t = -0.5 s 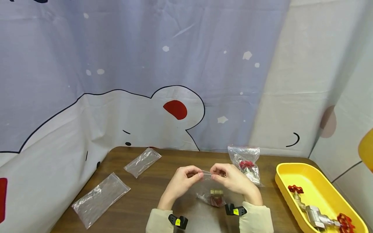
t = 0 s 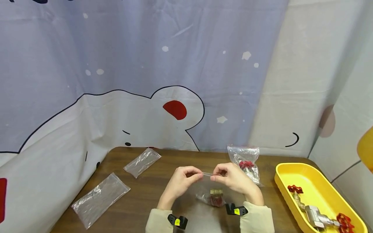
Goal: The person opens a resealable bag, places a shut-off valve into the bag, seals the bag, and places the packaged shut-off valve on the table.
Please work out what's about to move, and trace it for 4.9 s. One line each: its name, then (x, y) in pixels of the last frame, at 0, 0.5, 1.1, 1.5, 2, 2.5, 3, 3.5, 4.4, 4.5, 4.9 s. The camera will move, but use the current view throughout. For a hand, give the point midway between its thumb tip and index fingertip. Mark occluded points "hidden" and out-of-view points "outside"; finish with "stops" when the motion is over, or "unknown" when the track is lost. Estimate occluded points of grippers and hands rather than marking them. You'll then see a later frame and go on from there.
left hand: (203, 174) (202, 175) (202, 174) (202, 174) (201, 174) (201, 173) (200, 173) (200, 172) (206, 189) (206, 188) (205, 185)
right hand: (212, 177) (215, 179) (218, 179) (220, 179) (222, 180) (226, 179) (228, 179) (228, 178) (224, 186) (222, 187) (217, 183)

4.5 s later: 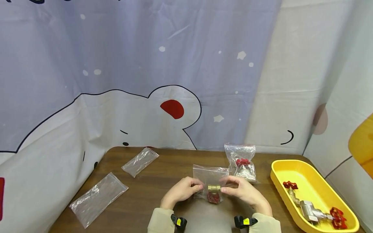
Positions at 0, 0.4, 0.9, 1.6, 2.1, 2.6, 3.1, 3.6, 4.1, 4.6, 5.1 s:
clear zip bag containing a brass valve: (211, 185) (210, 182) (207, 164) stops
small clear zip bag: (140, 162) (140, 162) (140, 162) (140, 162) (140, 162) (140, 162) (140, 162) (141, 162) (145, 165) (157, 170) (170, 172)
left hand: (204, 186) (203, 183) (199, 166) (199, 161) (196, 163) (180, 156) (158, 149) (147, 149) (144, 157) (159, 161) (171, 161)
right hand: (219, 185) (215, 180) (211, 161) (212, 159) (214, 155) (211, 155) (204, 154) (198, 153) (192, 156) (184, 156) (182, 157)

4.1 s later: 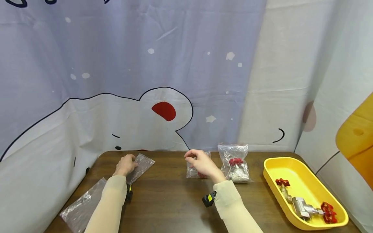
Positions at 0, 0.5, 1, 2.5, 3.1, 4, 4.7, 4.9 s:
small clear zip bag: (138, 169) (150, 173) (163, 174) (190, 177) (192, 177) (195, 183) stops
left hand: (137, 161) (152, 164) (164, 164) (186, 161) (191, 163) (192, 169) stops
right hand: (185, 157) (177, 158) (176, 159) (199, 165) (202, 167) (203, 164) (247, 154) (260, 157)

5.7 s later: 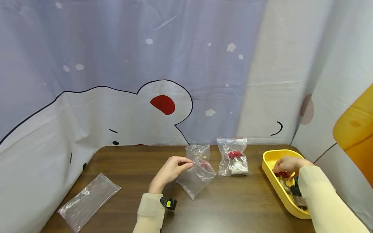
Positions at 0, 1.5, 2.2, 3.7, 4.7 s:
small clear zip bag: (196, 178) (195, 179) (195, 178) (197, 178) (196, 169)
brass shut-off valve with red handwheel: (284, 182) (264, 147) (224, 158) (206, 166) (199, 165)
left hand: (193, 164) (193, 164) (192, 164) (201, 163) (196, 153)
right hand: (273, 172) (261, 142) (222, 152) (203, 159) (209, 162)

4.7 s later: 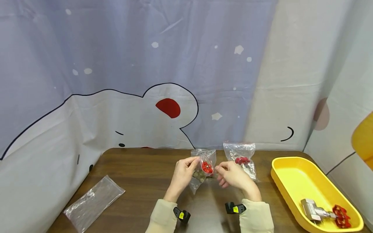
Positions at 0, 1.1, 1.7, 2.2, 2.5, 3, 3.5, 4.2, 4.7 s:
small clear zip bag: (200, 175) (204, 174) (207, 174) (209, 180) stops
brass shut-off valve with red handwheel: (203, 172) (207, 170) (207, 178) (210, 186) stops
left hand: (201, 157) (199, 158) (200, 165) (198, 172) (198, 167) stops
right hand: (214, 167) (215, 166) (217, 165) (222, 168) (212, 163) (214, 169) (215, 168) (205, 167) (198, 168)

